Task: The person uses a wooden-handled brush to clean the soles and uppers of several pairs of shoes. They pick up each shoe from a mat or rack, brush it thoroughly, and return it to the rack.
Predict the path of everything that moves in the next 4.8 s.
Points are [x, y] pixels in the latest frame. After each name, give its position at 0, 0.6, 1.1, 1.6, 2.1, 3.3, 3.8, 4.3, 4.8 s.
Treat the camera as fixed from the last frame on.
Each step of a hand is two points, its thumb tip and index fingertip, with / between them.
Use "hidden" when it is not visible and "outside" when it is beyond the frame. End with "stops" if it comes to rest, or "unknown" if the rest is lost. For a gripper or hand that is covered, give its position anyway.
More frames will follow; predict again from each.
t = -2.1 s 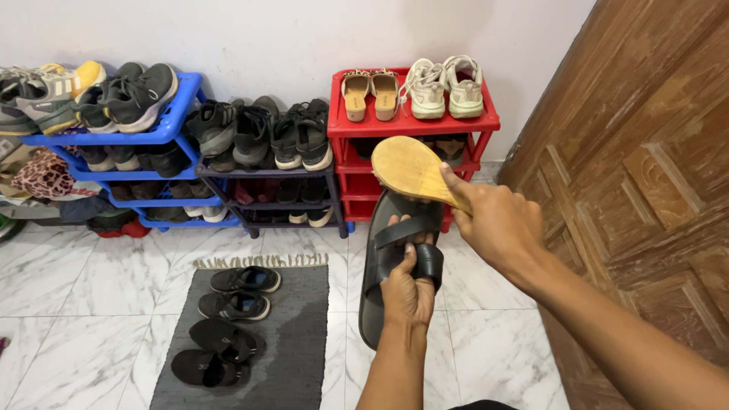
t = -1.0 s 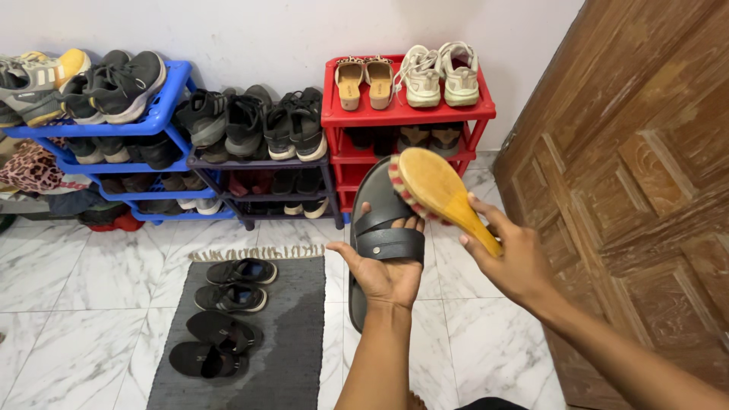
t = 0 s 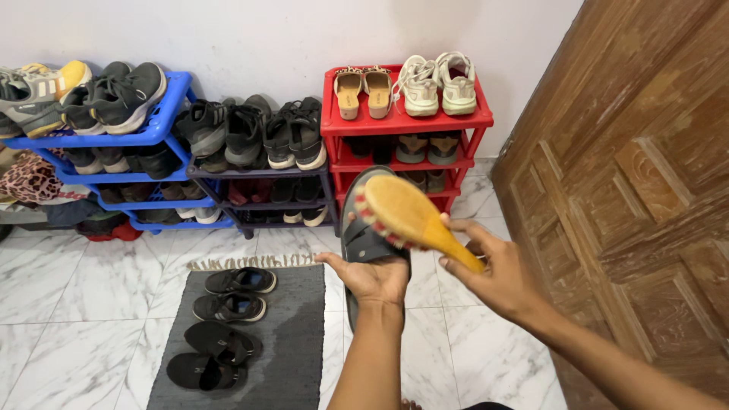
black leather sandal: [376, 248] [385, 247] [390, 237] [382, 237] [376, 253] [400, 227] [400, 231] [401, 246] [385, 234]
wooden-handled shoe brush: [418, 222] [404, 215] [369, 220] [427, 223] [425, 179] [440, 246] [444, 244] [423, 153] [417, 218]
left hand: [314, 257]/[354, 212] [327, 241]/[384, 198] [438, 249]/[434, 239] [426, 244]/[426, 227] [339, 227]/[386, 200] [328, 192]/[382, 175] [361, 206]/[372, 186] [372, 213]/[382, 194] [328, 206]/[356, 186]
right hand: [445, 263]/[449, 220] [429, 244]/[426, 197] [402, 241]/[380, 195] [471, 237]/[447, 202] [458, 205]/[454, 174] [424, 241]/[423, 260] [428, 239]/[433, 264] [433, 174]/[465, 189] [432, 244]/[462, 231]

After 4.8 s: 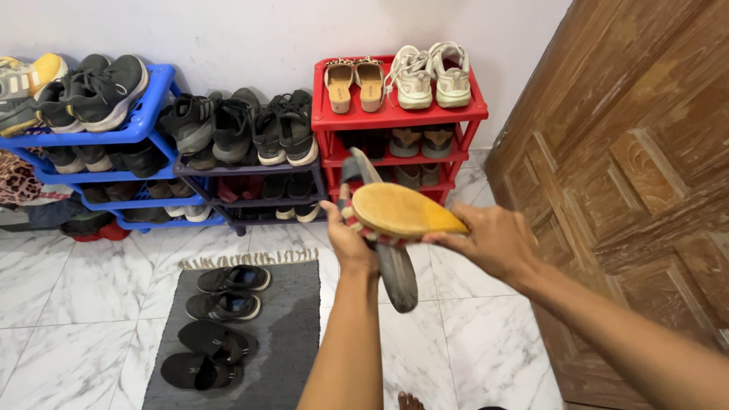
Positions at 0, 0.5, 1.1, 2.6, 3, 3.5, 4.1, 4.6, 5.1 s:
black leather sandal: [380, 230] [365, 213] [387, 228] [382, 221] [375, 207] [364, 201] [349, 204] [346, 198] [334, 200]
wooden-handled shoe brush: [412, 214] [445, 206] [409, 166] [401, 137] [465, 159] [430, 182] [436, 217] [395, 247] [412, 242]
left hand: [322, 204]/[350, 183] [327, 188]/[325, 173] [337, 199]/[354, 180] [336, 189]/[354, 160] [329, 184]/[348, 156] [315, 183]/[331, 158] [299, 192]/[311, 165] [298, 188]/[310, 163] [287, 188]/[298, 159]
right hand: [427, 240]/[457, 226] [467, 237]/[469, 236] [426, 187]/[448, 186] [421, 170]/[433, 169] [472, 179]/[479, 194] [441, 218]/[451, 209] [450, 249]/[462, 239] [426, 280]/[428, 257] [443, 277]/[451, 255]

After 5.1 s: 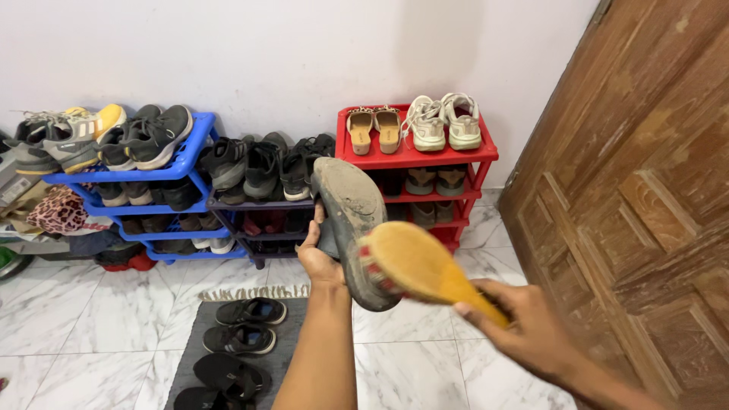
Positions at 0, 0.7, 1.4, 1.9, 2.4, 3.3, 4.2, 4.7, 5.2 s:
black leather sandal: [355, 232] [354, 245] [363, 249] [349, 252] [354, 260] [392, 271] [388, 257] [388, 250] [393, 240]
wooden-handled shoe brush: [429, 273] [427, 297] [442, 201] [428, 262] [481, 289] [455, 287] [433, 284] [429, 274] [422, 265]
left hand: [312, 220]/[323, 194] [309, 243]/[319, 228] [324, 239]/[354, 224] [318, 247]/[337, 225] [318, 233]/[332, 233] [399, 236]/[384, 239] [386, 276]/[386, 276] [385, 267]/[385, 268] [385, 261]/[385, 263]
right hand: [460, 309]/[466, 287] [464, 335]/[463, 307] [446, 200]/[453, 229] [438, 271]/[442, 295] [449, 314]/[472, 315] [426, 286]/[437, 292] [412, 277]/[413, 284] [407, 270]/[409, 276] [405, 268]/[407, 269]

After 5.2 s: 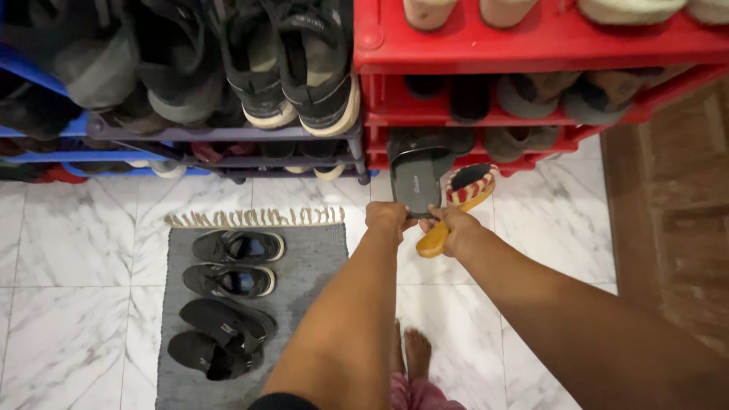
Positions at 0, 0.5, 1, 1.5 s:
black leather sandal: [419, 171] [417, 167] [415, 151] [411, 143]
wooden-handled shoe brush: [458, 206] [461, 199] [463, 173] [465, 182]
left hand: [406, 207]/[406, 207] [410, 200]/[409, 197] [408, 170]/[396, 166] [417, 165]/[398, 167]
right hand: [432, 209]/[434, 208] [435, 198]/[435, 201] [449, 163]/[440, 165] [443, 185]/[440, 181]

